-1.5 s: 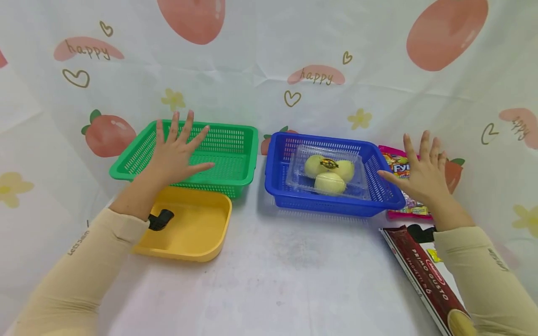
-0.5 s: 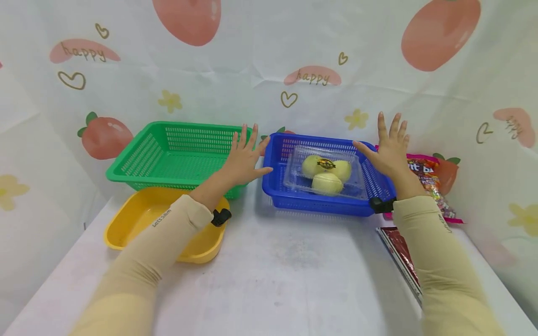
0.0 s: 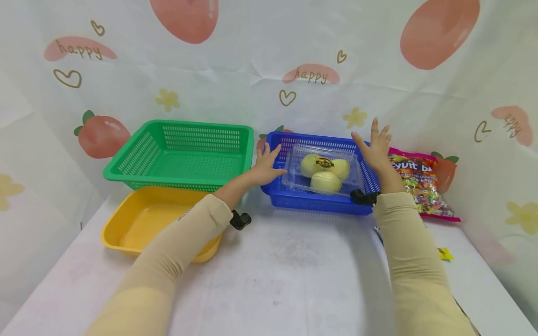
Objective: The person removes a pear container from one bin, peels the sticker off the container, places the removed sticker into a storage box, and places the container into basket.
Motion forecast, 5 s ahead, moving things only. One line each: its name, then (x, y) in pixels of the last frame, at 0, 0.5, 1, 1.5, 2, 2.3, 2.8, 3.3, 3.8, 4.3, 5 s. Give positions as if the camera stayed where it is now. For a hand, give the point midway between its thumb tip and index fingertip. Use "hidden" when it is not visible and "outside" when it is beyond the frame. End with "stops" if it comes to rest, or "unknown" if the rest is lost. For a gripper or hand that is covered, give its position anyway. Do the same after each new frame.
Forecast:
clear plastic pear container: (324, 171) (324, 171) (324, 172) (320, 171) (316, 170) (316, 169) (319, 169) (324, 164) (328, 160) (329, 156) (331, 160)
black and gold sticker: (324, 162) (324, 162) (324, 162) (320, 162) (316, 161) (315, 160) (319, 159) (325, 154) (330, 148) stops
left hand: (281, 157) (273, 159) (267, 161) (266, 160) (266, 160) (266, 160) (266, 161) (266, 161) (266, 160) (272, 148) (286, 135)
right hand: (365, 123) (352, 142) (342, 160) (341, 163) (338, 165) (338, 163) (343, 161) (351, 156) (357, 152) (362, 148) (366, 151)

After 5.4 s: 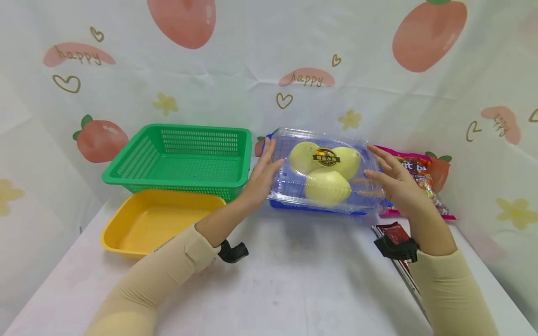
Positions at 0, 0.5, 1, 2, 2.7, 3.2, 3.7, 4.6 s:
clear plastic pear container: (325, 172) (316, 199) (308, 228) (294, 253) stops
black and gold sticker: (326, 158) (316, 187) (308, 216) (294, 242) stops
left hand: (275, 147) (261, 175) (249, 207) (243, 237) stops
right hand: (366, 157) (360, 188) (352, 215) (331, 241) (328, 242) (329, 240) (333, 227) (280, 228)

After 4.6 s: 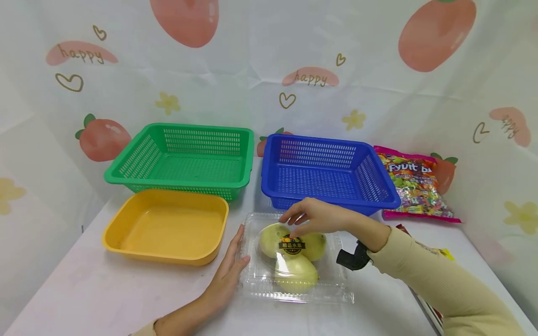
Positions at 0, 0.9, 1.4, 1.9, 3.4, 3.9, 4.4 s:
right hand: (282, 230) (282, 239) stops

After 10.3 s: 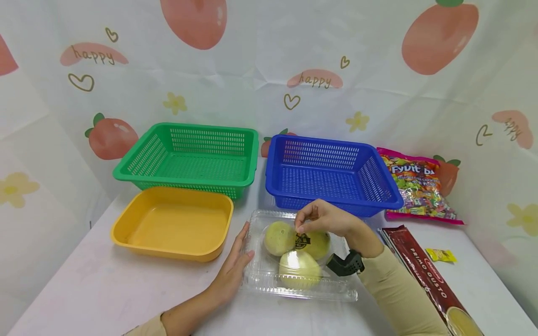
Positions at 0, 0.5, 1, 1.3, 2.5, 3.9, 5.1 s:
black and gold sticker: (302, 241) (297, 242) (297, 243) (297, 243) (301, 242) (302, 240) (309, 209)
right hand: (295, 233) (290, 239) (285, 235) (288, 238) (294, 238) (298, 235) (308, 205)

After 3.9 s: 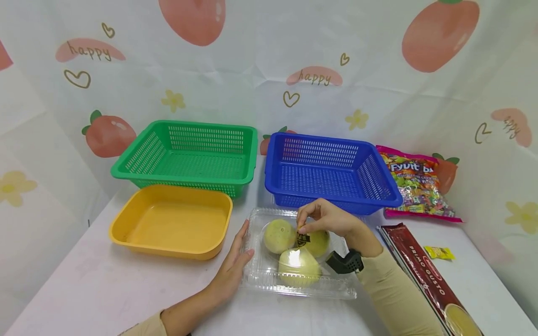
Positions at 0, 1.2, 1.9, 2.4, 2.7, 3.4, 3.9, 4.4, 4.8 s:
black and gold sticker: (302, 239) (309, 207) (303, 207) (311, 201) (307, 196) (264, 188) (236, 183) (215, 183) (201, 188)
left hand: (247, 235) (248, 236) (248, 235) (248, 234) (249, 234) (164, 189) (119, 190) (120, 196) (126, 201)
right hand: (298, 233) (308, 203) (306, 201) (313, 196) (308, 190) (264, 183) (237, 180) (217, 180) (202, 185)

